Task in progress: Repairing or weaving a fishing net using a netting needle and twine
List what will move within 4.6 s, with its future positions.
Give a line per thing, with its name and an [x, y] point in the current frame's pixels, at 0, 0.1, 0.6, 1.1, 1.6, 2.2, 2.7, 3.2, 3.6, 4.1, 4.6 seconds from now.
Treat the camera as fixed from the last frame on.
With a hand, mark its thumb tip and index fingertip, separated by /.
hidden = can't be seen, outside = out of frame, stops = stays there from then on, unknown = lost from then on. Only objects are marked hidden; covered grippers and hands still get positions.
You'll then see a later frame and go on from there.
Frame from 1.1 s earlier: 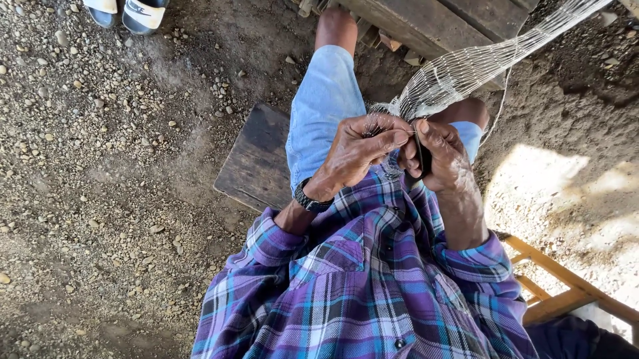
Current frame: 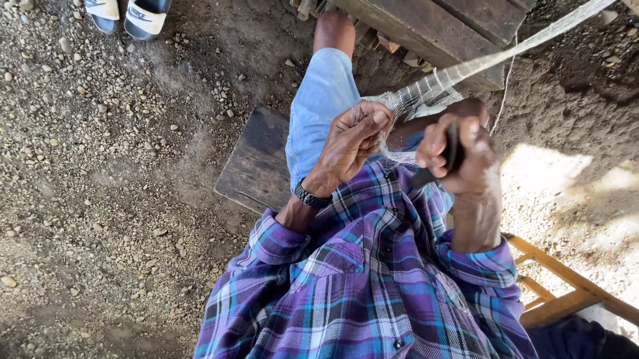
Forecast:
white mesh fishing net: [424, 88] [419, 87] [447, 84] [461, 95] [472, 112] [470, 105] [461, 113] [456, 108] [457, 106] [458, 106] [443, 91]
black-handled knife: [442, 158] [458, 157] [427, 155] [439, 161] [463, 171] [477, 161] [438, 235] hidden hidden hidden hidden
left hand: [383, 115]/[390, 111] [379, 107]/[387, 107] [399, 124]/[406, 122] [403, 101]/[408, 103] [408, 109]/[417, 115] [420, 143]/[421, 136] [412, 131]/[413, 124] [409, 133]/[409, 133] [407, 129]/[407, 132] stops
right hand: [474, 123]/[437, 151] [500, 125]/[458, 137] [444, 119]/[439, 116] [444, 126]/[441, 129] [477, 134]/[469, 138] [500, 122]/[482, 122] [475, 217]/[409, 213] [427, 147]/[420, 147] [418, 136]/[415, 140] [420, 133]/[417, 141] [421, 130]/[417, 140]

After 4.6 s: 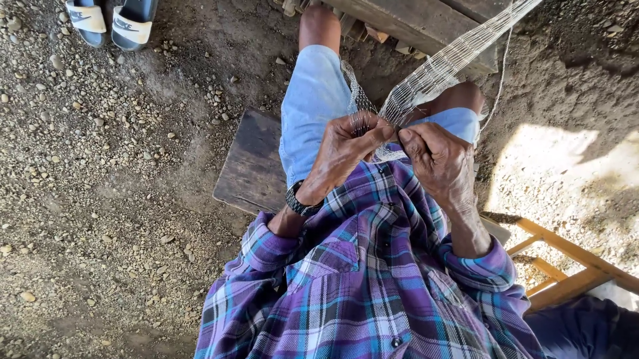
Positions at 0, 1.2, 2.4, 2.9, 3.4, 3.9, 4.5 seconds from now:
white mesh fishing net: [424, 84] [422, 85] [425, 86] [424, 83] [423, 79] [421, 71] [435, 77]
black-handled knife: hidden [412, 148] [412, 155] [411, 157] [409, 158] [434, 164] [417, 157]
left hand: [392, 128]/[390, 133] [400, 140]/[393, 143] [415, 147]/[413, 134] [402, 146]/[405, 137] [403, 145]/[406, 139] [380, 124]/[385, 121] [399, 120]/[401, 126]
right hand: [406, 125]/[403, 134] [410, 116]/[398, 145] [407, 122]/[399, 148] [405, 121]/[401, 152] [403, 123]/[399, 156] [462, 147]/[425, 158] [414, 106]/[389, 96]

